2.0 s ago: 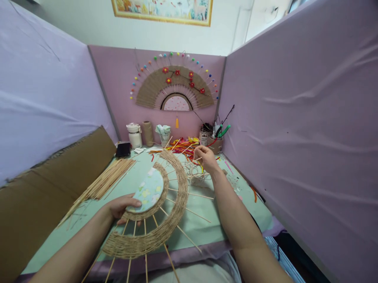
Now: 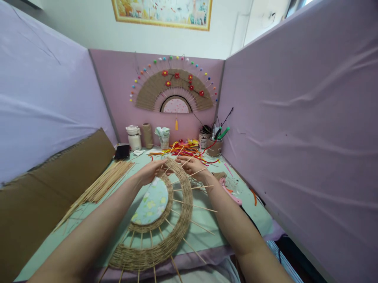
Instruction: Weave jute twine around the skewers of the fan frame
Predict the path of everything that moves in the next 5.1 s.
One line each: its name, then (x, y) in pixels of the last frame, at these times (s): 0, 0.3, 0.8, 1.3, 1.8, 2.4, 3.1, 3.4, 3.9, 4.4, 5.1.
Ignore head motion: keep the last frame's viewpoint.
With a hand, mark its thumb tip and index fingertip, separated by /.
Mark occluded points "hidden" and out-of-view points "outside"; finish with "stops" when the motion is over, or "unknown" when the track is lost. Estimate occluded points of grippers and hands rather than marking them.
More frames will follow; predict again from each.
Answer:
woven fan frame with skewers: (164, 212) (165, 211) (168, 210) (171, 209) (172, 210) (167, 211) (165, 212) (165, 213) (167, 212) (167, 212) (164, 213)
left hand: (169, 161)/(173, 163) (175, 158)/(177, 161) (180, 159)/(183, 159) (183, 160)/(184, 160) (184, 159)/(185, 162) (173, 152)/(174, 158) (174, 154)/(173, 156) (173, 154)/(172, 156) (177, 155)/(176, 158) (177, 154)/(176, 156) (172, 155)/(172, 156)
right hand: (179, 162)/(178, 157) (183, 158)/(181, 155) (188, 154)/(186, 151) (191, 147)/(191, 144) (183, 148)/(181, 143) (184, 160)/(183, 157) (186, 164)/(182, 162) (188, 161)/(186, 161) (193, 152)/(193, 147) (194, 152)/(194, 147) (192, 168)/(188, 168)

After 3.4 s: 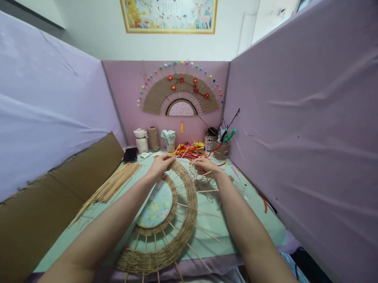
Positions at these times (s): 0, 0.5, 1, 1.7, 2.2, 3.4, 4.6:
woven fan frame with skewers: (169, 215) (171, 215) (171, 215) (168, 216) (168, 215) (161, 216) (162, 202)
loose jute twine: (202, 180) (203, 179) (204, 179) (203, 181) (203, 184) (199, 176) (193, 182)
left hand: (178, 156)/(176, 159) (181, 157)/(180, 161) (181, 157)/(181, 159) (176, 157)/(176, 159) (178, 156)/(180, 161) (171, 161)/(169, 163) (154, 179)/(158, 168)
right hand: (192, 164)/(191, 164) (197, 155)/(197, 149) (199, 155)/(199, 149) (197, 171)/(192, 171) (194, 174)/(190, 174) (198, 161)/(198, 163) (186, 172)/(185, 173)

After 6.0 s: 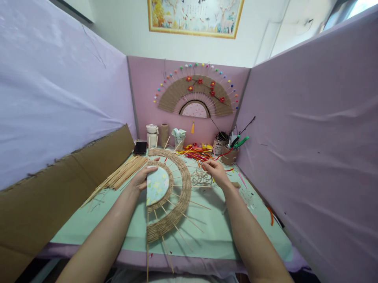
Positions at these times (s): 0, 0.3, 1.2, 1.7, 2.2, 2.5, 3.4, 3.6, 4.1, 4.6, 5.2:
woven fan frame with skewers: (168, 192) (168, 189) (168, 180) (162, 170) (161, 171) (166, 178) (165, 176) (165, 174) (164, 172) (164, 170) (161, 165)
loose jute twine: (201, 177) (201, 178) (199, 182) (198, 178) (207, 180) (199, 169) (205, 181) (208, 180) (207, 180) (206, 186) (207, 185)
left hand: (159, 169)/(160, 157) (158, 168)/(160, 158) (155, 165)/(155, 154) (147, 160)/(144, 150) (145, 161)/(144, 151) (153, 164)/(152, 152) (152, 163)/(150, 152) (151, 163)/(149, 152) (150, 162)/(148, 152) (149, 161)/(146, 152) (145, 160)/(141, 151)
right hand: (203, 163)/(203, 167) (202, 165)/(201, 167) (194, 172)/(193, 173) (201, 166)/(200, 168) (206, 178)/(208, 164) (192, 170)/(194, 155) (198, 165)/(195, 167) (205, 160)/(204, 166) (204, 161)/(204, 167) (192, 173)/(187, 171) (197, 166)/(193, 168)

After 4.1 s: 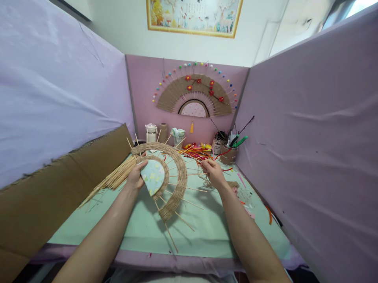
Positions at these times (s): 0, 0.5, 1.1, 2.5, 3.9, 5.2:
woven fan frame with skewers: (163, 171) (163, 170) (160, 165) (158, 162) (168, 160) (151, 150)
loose jute twine: (206, 179) (205, 186) (206, 184) (209, 185) (212, 185) (202, 180)
left hand: (149, 162)/(146, 152) (147, 161)/(145, 152) (144, 160)/(139, 151) (142, 161)/(137, 153) (165, 175)/(168, 169) (159, 163)/(158, 155)
right hand: (203, 161)/(203, 167) (191, 172)/(186, 171) (196, 166)/(192, 168) (184, 176)/(179, 173) (188, 178)/(183, 171) (203, 166)/(202, 170)

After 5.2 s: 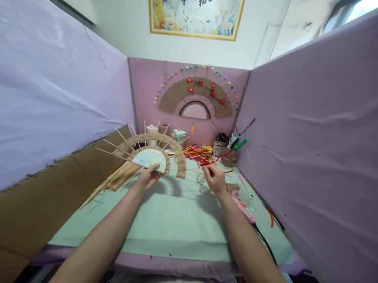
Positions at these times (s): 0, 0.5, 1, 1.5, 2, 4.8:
woven fan frame with skewers: (152, 151) (169, 148) (163, 149) (164, 148) (169, 150) (157, 153)
loose jute twine: (203, 182) (204, 182) (202, 185) (204, 184) (204, 188) (174, 186)
left hand: (159, 164)/(159, 156) (176, 155)/(175, 151) (174, 158)/(170, 153) (173, 159)/(170, 155) (174, 160)/(173, 156) (153, 159)/(160, 153)
right hand: (204, 167)/(203, 172) (214, 162)/(208, 163) (198, 173)/(197, 174) (204, 172)/(203, 174) (196, 176)/(197, 179) (187, 186)/(184, 183)

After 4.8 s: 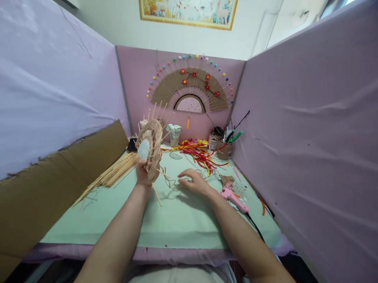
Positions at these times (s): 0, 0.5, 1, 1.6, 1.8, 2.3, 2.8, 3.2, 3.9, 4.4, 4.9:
woven fan frame with skewers: (150, 148) hidden hidden (164, 148) (164, 148) (164, 150) (166, 151) (164, 151) (164, 150) (160, 145) (151, 147)
loose jute twine: (169, 180) (202, 176) (201, 175) (185, 186) (183, 182) (181, 179) (181, 181) (183, 181) (184, 180) (189, 179) (185, 181)
right hand: (182, 180)/(179, 178) (213, 158)/(212, 159) (208, 159)/(206, 155) (178, 186)/(173, 172) (180, 179)/(177, 166) (185, 176)/(184, 171) (186, 172)/(185, 173) (187, 173)/(188, 176) (187, 171)/(189, 174) (190, 169)/(192, 172) (188, 171)/(193, 174)

